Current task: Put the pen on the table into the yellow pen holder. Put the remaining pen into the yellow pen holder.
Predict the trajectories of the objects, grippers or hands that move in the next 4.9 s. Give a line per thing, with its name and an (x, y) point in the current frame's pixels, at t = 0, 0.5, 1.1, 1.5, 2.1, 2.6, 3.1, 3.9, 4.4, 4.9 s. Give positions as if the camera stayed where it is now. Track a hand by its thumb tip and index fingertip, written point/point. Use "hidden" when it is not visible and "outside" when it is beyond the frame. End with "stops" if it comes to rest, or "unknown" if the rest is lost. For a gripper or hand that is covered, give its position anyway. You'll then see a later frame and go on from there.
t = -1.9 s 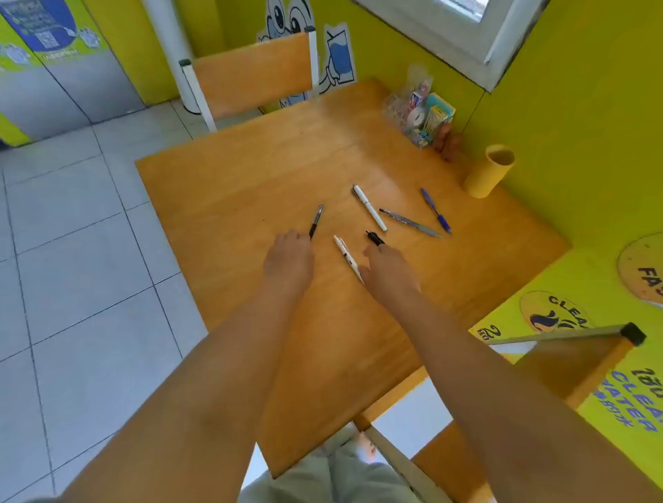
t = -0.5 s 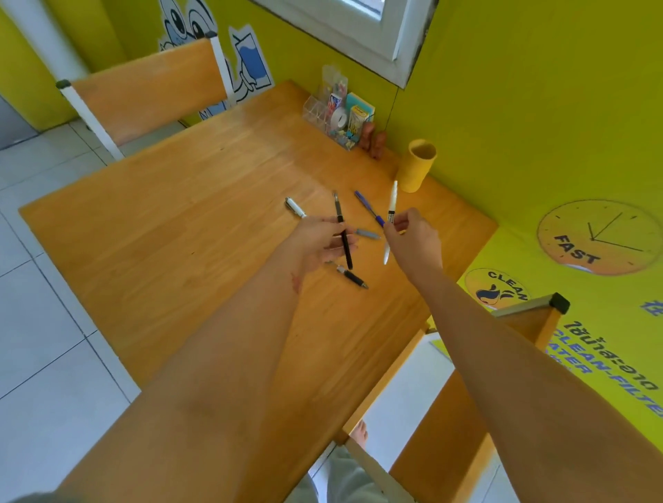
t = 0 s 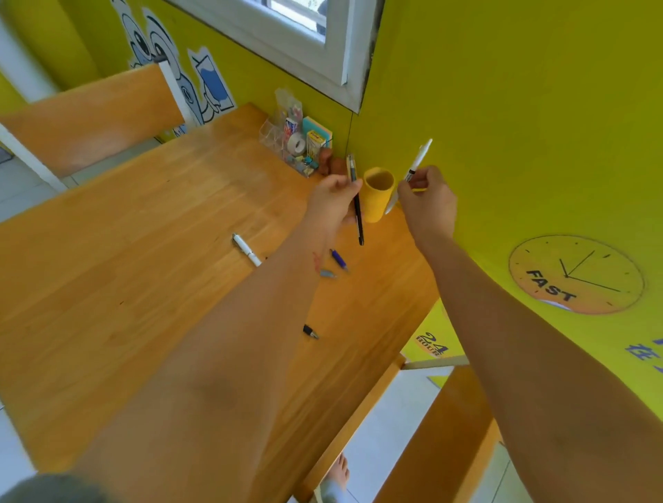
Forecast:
slim black pen with grey top: (356, 203) (372, 166) (377, 164) (377, 164) (377, 164) (377, 164) (377, 164) (377, 164) (377, 164) hidden
white pen with black band: (409, 175) (395, 162) (382, 161) stops
black retractable gel pen: (308, 330) (308, 330) (308, 330) (308, 330) (292, 322) (276, 280) (284, 244) (366, 151) (372, 161) (372, 161)
grey pen: (325, 274) (325, 274) (325, 274) (325, 274) (298, 266) (328, 237) (335, 228) (408, 145) (394, 163) (394, 163)
blue pen: (337, 257) (337, 257) (337, 257) (337, 257) (337, 257) (322, 239) (331, 229) (400, 148) (389, 161) (389, 161)
left hand: (360, 183)/(357, 187) (375, 148)/(366, 152) (337, 197)/(331, 189) (274, 286)/(260, 289) (277, 295)/(269, 312) (268, 265)/(270, 279) (280, 239)/(278, 237) (370, 146)/(364, 146) (372, 165)/(360, 156) (294, 253)/(276, 230)
right hand: (404, 181)/(409, 182) (392, 170)/(397, 169) (393, 192)/(398, 181) (330, 262)/(331, 251) (308, 266)/(309, 259) (335, 243)/(342, 236) (345, 238)/(347, 236) (396, 155)/(399, 157) (384, 178)/(400, 166) (348, 238)/(367, 216)

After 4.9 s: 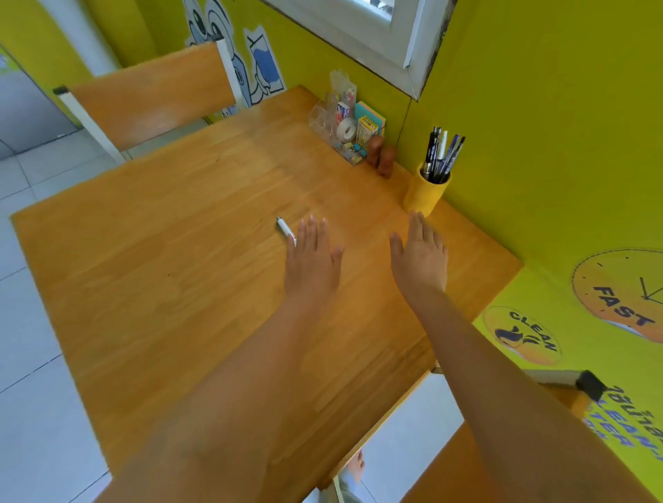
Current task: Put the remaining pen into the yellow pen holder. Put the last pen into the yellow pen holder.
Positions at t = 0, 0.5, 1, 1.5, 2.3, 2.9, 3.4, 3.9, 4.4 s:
white capped pen: (290, 234) (290, 234) (290, 239) (327, 241) (480, 148) (444, 163) (439, 156) (447, 163) (439, 158)
left hand: (337, 244)/(320, 218) (264, 294)/(246, 268) (263, 295)/(245, 269) (270, 298)/(256, 272) (420, 210)/(397, 178) (436, 195)/(414, 175) (429, 199)/(407, 175) (434, 199)/(409, 176) (429, 201)/(409, 178)
right hand: (395, 232)/(417, 211) (307, 259)/(323, 233) (289, 243)/(301, 235) (329, 244)/(333, 246) (474, 151)/(485, 147) (439, 163)/(452, 173) (417, 154)/(435, 147) (422, 151)/(449, 152) (426, 157)/(452, 147)

